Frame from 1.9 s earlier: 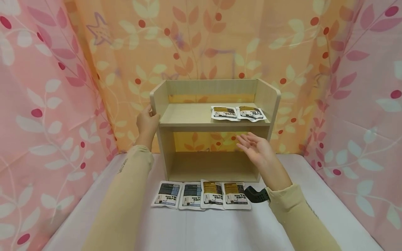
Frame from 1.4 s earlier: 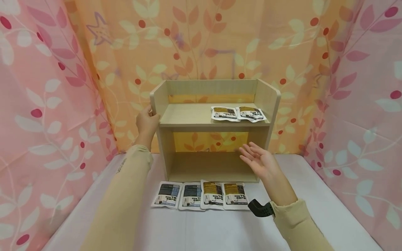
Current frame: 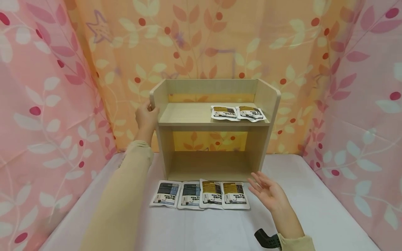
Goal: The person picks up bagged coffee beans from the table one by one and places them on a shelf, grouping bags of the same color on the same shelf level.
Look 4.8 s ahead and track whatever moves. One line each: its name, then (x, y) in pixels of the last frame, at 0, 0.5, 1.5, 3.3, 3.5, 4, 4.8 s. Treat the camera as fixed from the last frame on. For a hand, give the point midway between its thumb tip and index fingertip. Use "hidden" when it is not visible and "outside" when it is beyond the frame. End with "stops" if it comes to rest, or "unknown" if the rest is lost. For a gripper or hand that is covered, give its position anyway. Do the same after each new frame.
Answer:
yellow-labeled white coffee bag: (235, 195) (235, 195) (235, 195) (235, 190) (235, 189) (235, 190) (234, 183)
right hand: (260, 176) (261, 183) (262, 197) (248, 196) (248, 194) (246, 196) (248, 188)

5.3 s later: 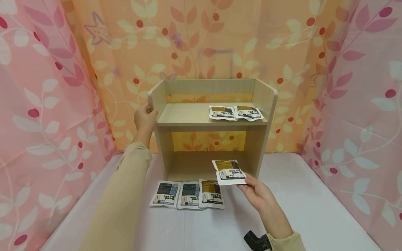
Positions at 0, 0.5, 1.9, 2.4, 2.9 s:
yellow-labeled white coffee bag: (230, 175) (227, 167) (222, 150) (219, 140) hidden

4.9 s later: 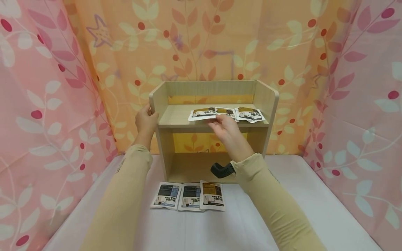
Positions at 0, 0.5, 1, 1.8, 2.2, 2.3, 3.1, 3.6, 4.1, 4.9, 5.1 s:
right hand: (217, 114) (213, 109) (213, 113) (209, 113) (210, 114) (211, 114) (219, 114) (227, 118) (235, 136) (242, 167) (241, 173)

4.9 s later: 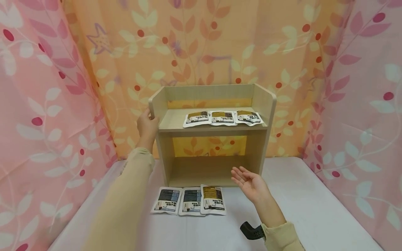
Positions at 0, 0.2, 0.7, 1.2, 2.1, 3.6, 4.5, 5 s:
yellow-labeled white coffee bag: (213, 199) (213, 199) (213, 199) (213, 199) (213, 199) (213, 195) (214, 189) (213, 185)
right hand: (242, 169) (241, 175) (240, 191) (238, 202) (229, 213) (218, 203) (219, 197) (219, 192)

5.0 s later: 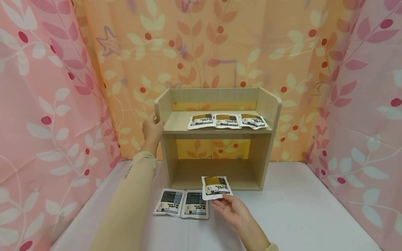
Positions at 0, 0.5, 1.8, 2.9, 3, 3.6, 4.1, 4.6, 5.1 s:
yellow-labeled white coffee bag: (216, 188) (217, 182) (215, 168) (214, 149) (214, 148) (211, 137) (205, 130) (199, 126) (193, 122)
right hand: (222, 195) (223, 191) (222, 178) (220, 158) (220, 156) (216, 144) (210, 137) (203, 132) (196, 127)

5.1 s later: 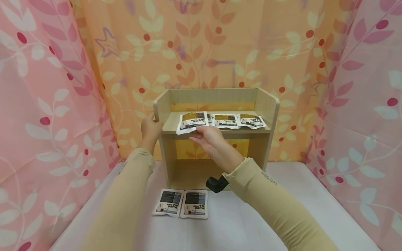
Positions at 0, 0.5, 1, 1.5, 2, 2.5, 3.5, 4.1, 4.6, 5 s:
yellow-labeled white coffee bag: (192, 122) (185, 119) (177, 123) stops
left hand: (157, 116) (156, 105) (156, 105) (155, 105) (156, 106) (157, 113) (151, 146) (149, 160) (150, 177) (151, 190)
right hand: (194, 127) (188, 123) (189, 123) (189, 126) (192, 129) (201, 132) (245, 140) (264, 144) (274, 144) (272, 143)

